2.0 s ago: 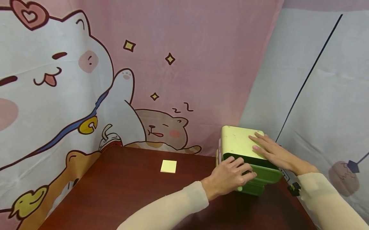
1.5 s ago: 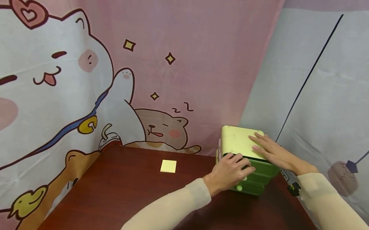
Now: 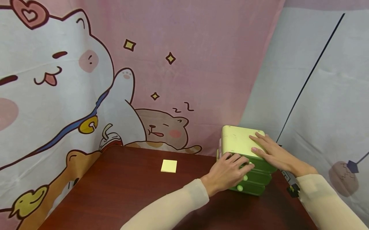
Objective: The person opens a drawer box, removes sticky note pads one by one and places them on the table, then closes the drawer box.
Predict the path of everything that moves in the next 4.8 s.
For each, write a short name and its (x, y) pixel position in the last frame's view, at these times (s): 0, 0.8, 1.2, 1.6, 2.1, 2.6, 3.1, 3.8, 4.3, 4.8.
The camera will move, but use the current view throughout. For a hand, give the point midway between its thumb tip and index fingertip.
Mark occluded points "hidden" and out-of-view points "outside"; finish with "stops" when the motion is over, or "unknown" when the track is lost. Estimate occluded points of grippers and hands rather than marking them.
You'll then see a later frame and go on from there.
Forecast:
left hand: (254, 169) (250, 176) (250, 177) (251, 178) (252, 178) (250, 182) (249, 182) (251, 186) (253, 187) (253, 189)

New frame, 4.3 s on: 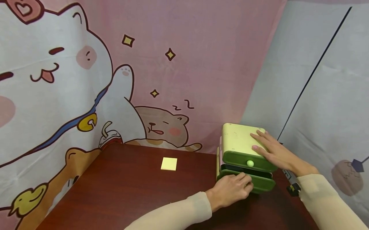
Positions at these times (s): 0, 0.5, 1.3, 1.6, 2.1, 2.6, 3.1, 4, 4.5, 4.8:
green drawer with round knob: (251, 180) (251, 180) (250, 180) (250, 181) (250, 183) (250, 186) (250, 188) (250, 190) (251, 193) (251, 196)
left hand: (254, 186) (255, 188) (255, 189) (256, 192) (257, 196) (258, 203) (258, 207) (258, 217) (260, 226) outside

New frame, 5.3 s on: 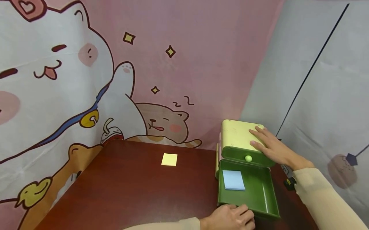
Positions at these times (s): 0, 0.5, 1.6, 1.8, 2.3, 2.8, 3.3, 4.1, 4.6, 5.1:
left hand: (257, 227) (255, 221) (242, 185) (242, 181) (244, 180) (241, 183) (240, 183) (243, 184) (247, 185) (249, 184)

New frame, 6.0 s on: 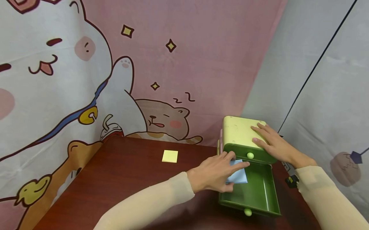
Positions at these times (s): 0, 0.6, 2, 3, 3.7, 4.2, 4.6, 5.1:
blue sticky note pad: (238, 173) (219, 169) (190, 159) (188, 157) (187, 156) (185, 157) stops
left hand: (245, 176) (227, 171) (197, 159) (192, 159) (194, 163) (208, 169) (221, 179) (237, 201)

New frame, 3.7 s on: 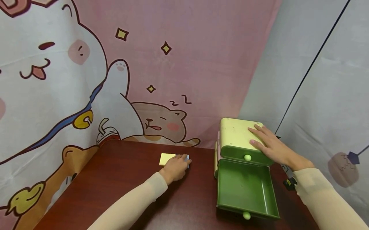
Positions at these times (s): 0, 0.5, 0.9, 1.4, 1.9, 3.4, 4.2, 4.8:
green drawer with round knob: (247, 190) (247, 190) (247, 190) (247, 190) (247, 190) (248, 184) (248, 176) (249, 172)
left hand: (192, 166) (206, 172) (219, 182) (235, 204) (245, 215) (255, 207) (251, 185) (248, 180)

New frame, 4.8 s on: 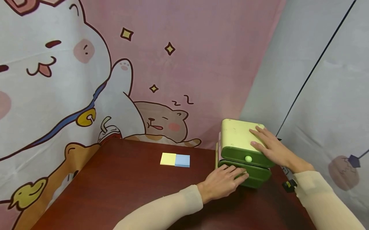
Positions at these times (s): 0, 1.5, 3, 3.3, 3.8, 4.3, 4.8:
left hand: (248, 180) (244, 182) (244, 186) (242, 186) (243, 185) (244, 187) (246, 187)

